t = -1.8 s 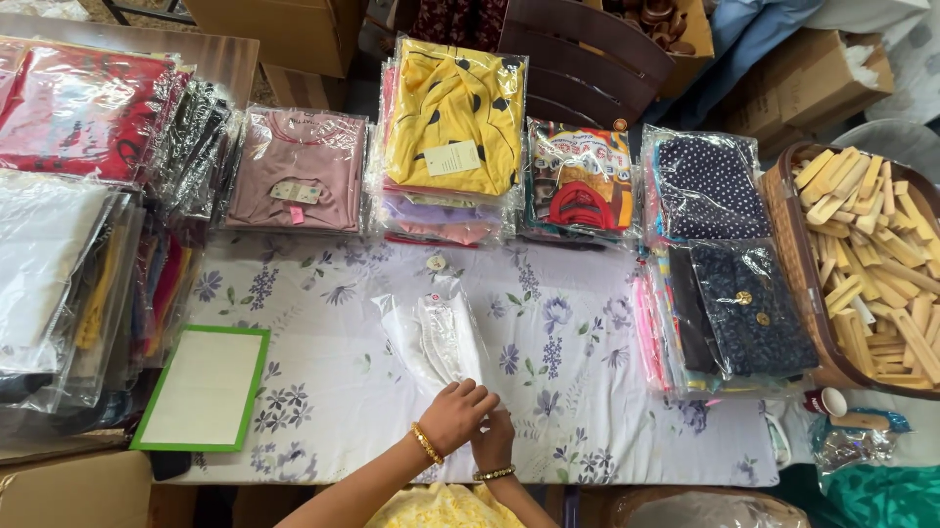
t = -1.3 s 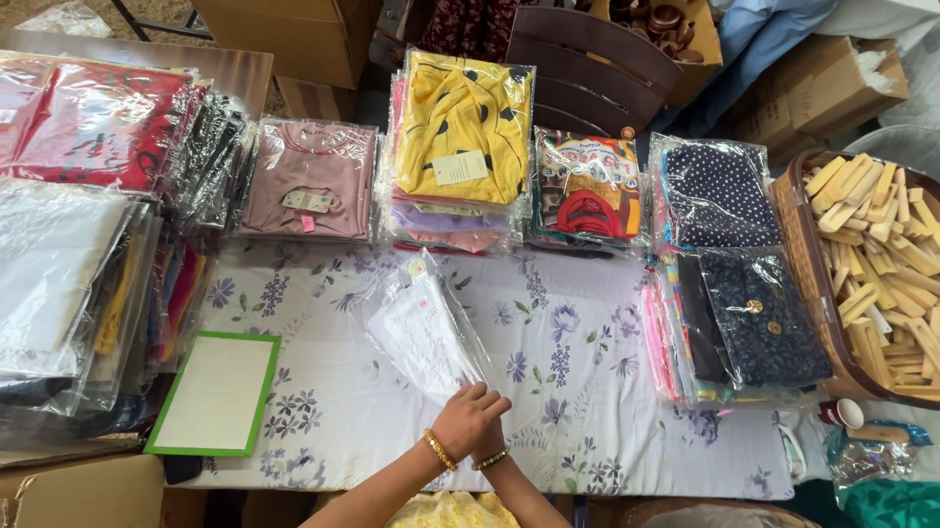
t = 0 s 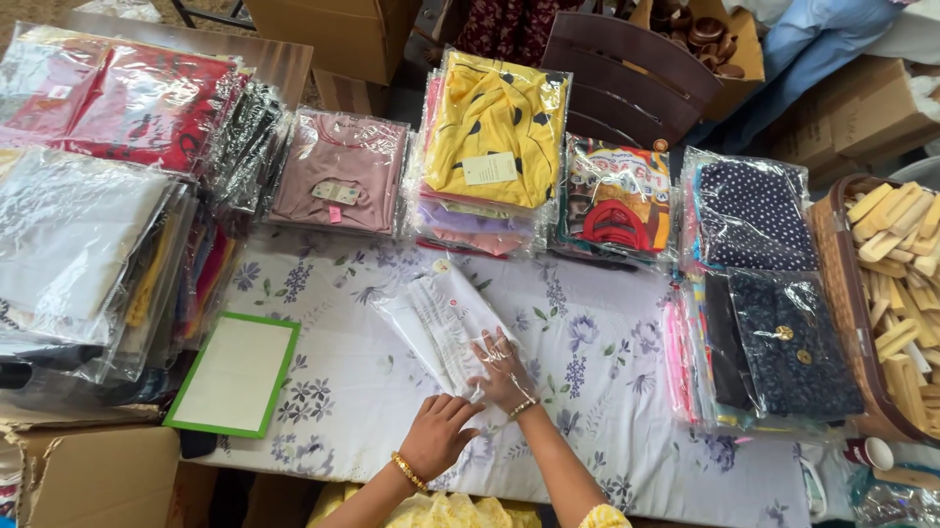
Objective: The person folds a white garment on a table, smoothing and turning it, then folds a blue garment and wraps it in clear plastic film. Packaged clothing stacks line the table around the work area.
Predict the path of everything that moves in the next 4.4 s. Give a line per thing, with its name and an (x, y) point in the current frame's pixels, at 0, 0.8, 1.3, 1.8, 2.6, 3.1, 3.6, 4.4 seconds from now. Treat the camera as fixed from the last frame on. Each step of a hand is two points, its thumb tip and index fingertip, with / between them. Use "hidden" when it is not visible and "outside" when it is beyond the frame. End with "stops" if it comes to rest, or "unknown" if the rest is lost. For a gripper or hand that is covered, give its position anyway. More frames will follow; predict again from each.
left hand: (475, 433)/(482, 408) (459, 429)/(463, 405) (447, 406)/(449, 385) (441, 394)/(443, 377) (425, 342)/(410, 320) (425, 346)/(418, 321) stops
right hand: (475, 373)/(472, 343) (445, 390)/(456, 340) (439, 380)/(445, 330) (452, 398)/(462, 365) (496, 371)/(494, 370) (475, 399)/(479, 401) (442, 354)/(448, 319) (430, 329)/(421, 290)

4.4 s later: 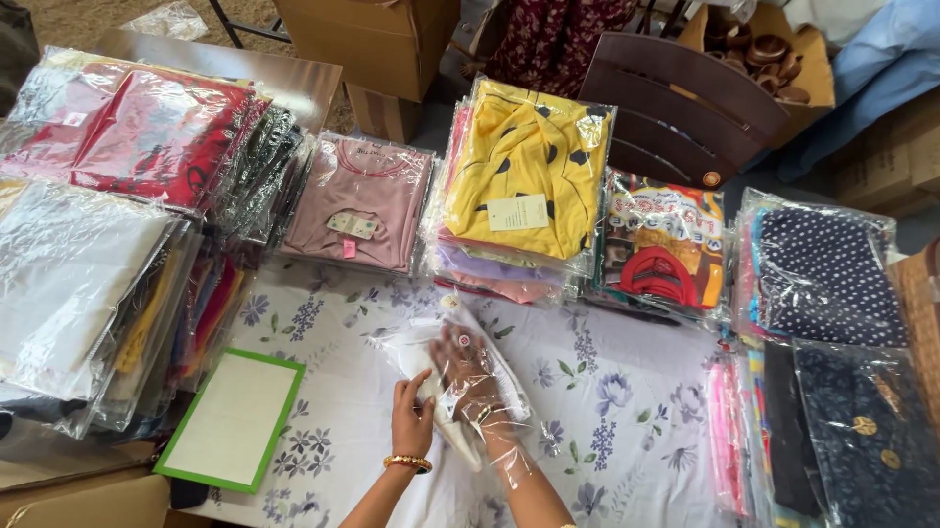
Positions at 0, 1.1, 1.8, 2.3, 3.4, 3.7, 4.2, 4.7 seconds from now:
white garment in clear plastic bag: (455, 374) (459, 376) (451, 373) (450, 421) (465, 392) (466, 393) (466, 398) (459, 407)
left hand: (432, 400)/(429, 370) (425, 402)/(406, 359) (432, 397)/(386, 362) (468, 396)/(446, 355) (469, 407)/(471, 367) (470, 407)/(470, 367) (468, 401)/(467, 358) (516, 501)/(529, 477)
right hand: (444, 384)/(436, 341) (449, 416)/(459, 372) (435, 443)/(438, 394) (515, 497)/(545, 452) (470, 413)/(480, 374) (469, 411)/(480, 372) (482, 405)/(502, 367) (538, 393)/(544, 367)

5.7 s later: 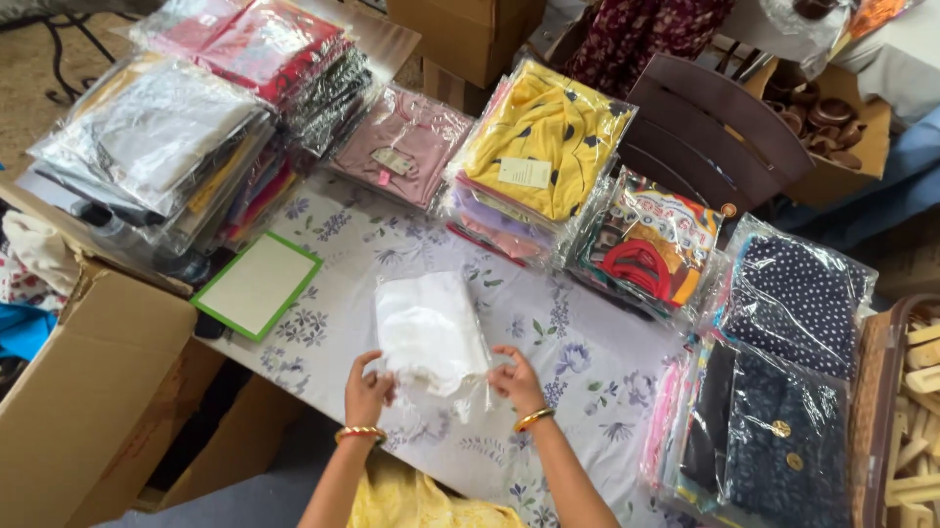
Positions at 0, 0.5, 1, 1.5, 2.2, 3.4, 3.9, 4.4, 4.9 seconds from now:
white garment in clear plastic bag: (430, 331) (475, 321) (459, 337) (458, 333) (455, 322) (448, 334) (449, 332) (444, 345) (451, 356)
left hand: (389, 377)/(377, 361) (416, 330)/(419, 316) (404, 398)/(405, 395) (409, 388)/(400, 368) (407, 370)/(415, 362) (443, 348)/(431, 315) (441, 347)/(430, 315) (403, 385)/(372, 370) (412, 361)/(398, 362)
right hand: (488, 377)/(491, 356) (530, 328)/(537, 325) (517, 411)/(517, 402) (497, 399)/(508, 379) (503, 382)/(495, 374) (444, 354)/(443, 316) (444, 350)/(443, 314) (485, 336)/(504, 306) (494, 370)/(515, 344)

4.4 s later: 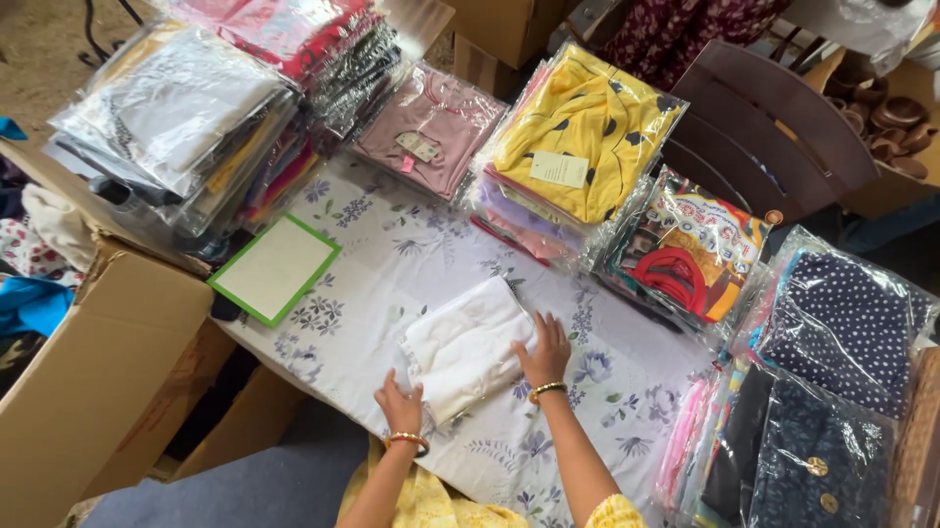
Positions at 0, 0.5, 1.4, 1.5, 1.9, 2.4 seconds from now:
white garment in clear plastic bag: (467, 348) (473, 359) (217, 103) (220, 101) (203, 92) (223, 96)
left hand: (423, 385)/(393, 366) (434, 361)/(420, 361) (170, 116)/(145, 121) (174, 123)/(147, 131) (157, 106)/(77, 100) (264, 100)/(232, 61)
right hand: (511, 343)/(533, 314) (517, 378)/(540, 353) (457, 331)/(479, 306) (461, 340)/(482, 315) (473, 355)/(495, 329) (451, 358)/(487, 329)

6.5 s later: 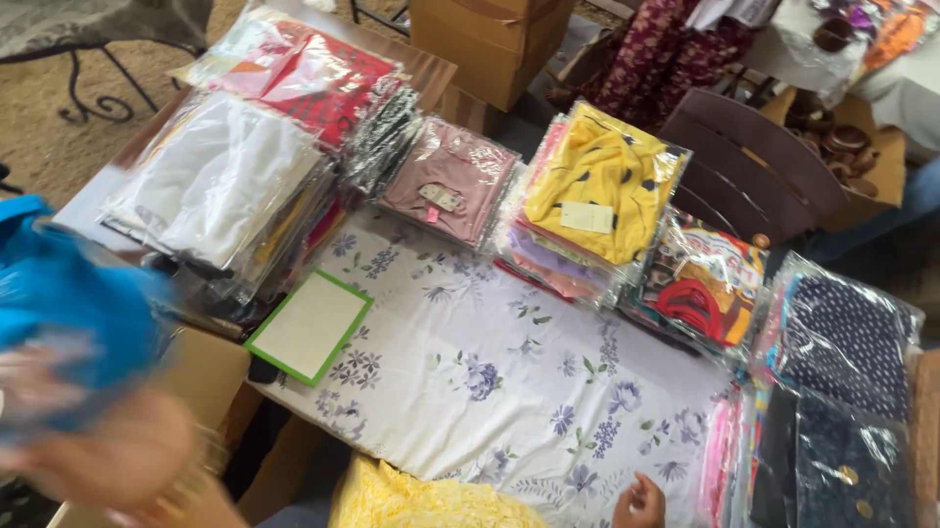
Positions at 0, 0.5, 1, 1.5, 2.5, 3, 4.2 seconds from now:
blue long-sleeved top: (70, 308) (577, 449) (516, 437) (519, 413) (556, 396) (497, 398) (669, 412)
left hand: (27, 453)/(79, 404) (500, 422)/(516, 412) (497, 412)/(505, 385) (552, 403)/(558, 389) (515, 399)/(529, 359) (459, 374)/(483, 356) (714, 312)/(716, 297)
right hand: (631, 504)/(639, 490) (594, 460)/(618, 446) (557, 448)/(567, 420) (549, 459)/(572, 411) (691, 447)/(673, 419) (549, 459)/(559, 453) (779, 479)/(791, 477)

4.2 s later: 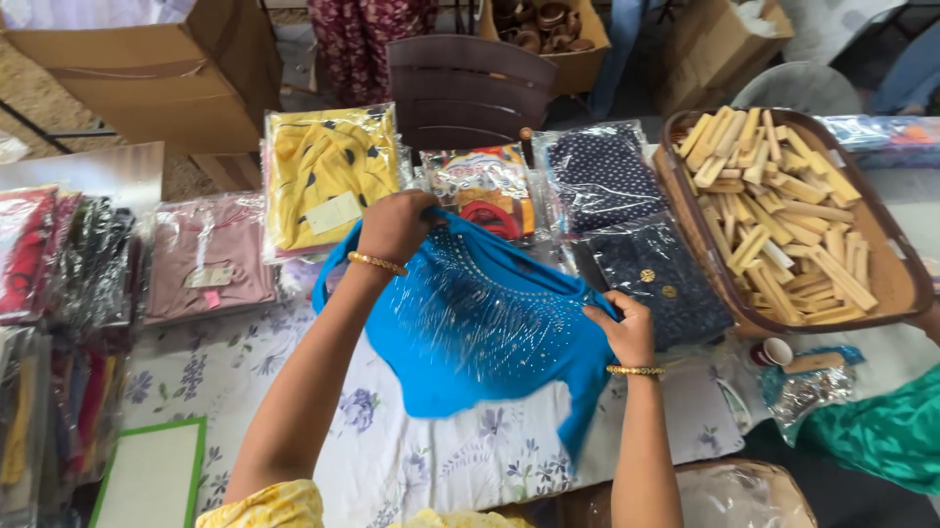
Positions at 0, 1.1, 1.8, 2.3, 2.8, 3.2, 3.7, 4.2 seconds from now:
blue long-sleeved top: (473, 320) (549, 319) (410, 353) (407, 357) (412, 362) (416, 362) (417, 349) (418, 350)
left hand: (443, 221)/(438, 208) (500, 214)/(513, 210) (310, 375)/(312, 355) (313, 429)/(289, 399) (290, 445)/(292, 429) (300, 441)/(305, 442) (302, 414)/(307, 398) (316, 390)/(311, 396)
right hand: (582, 310)/(592, 302) (560, 374)/(576, 369) (418, 423)/(405, 410) (526, 384)/(521, 374) (537, 400)/(540, 393) (540, 405)/(539, 394) (514, 385)/(511, 378) (459, 430)/(456, 414)

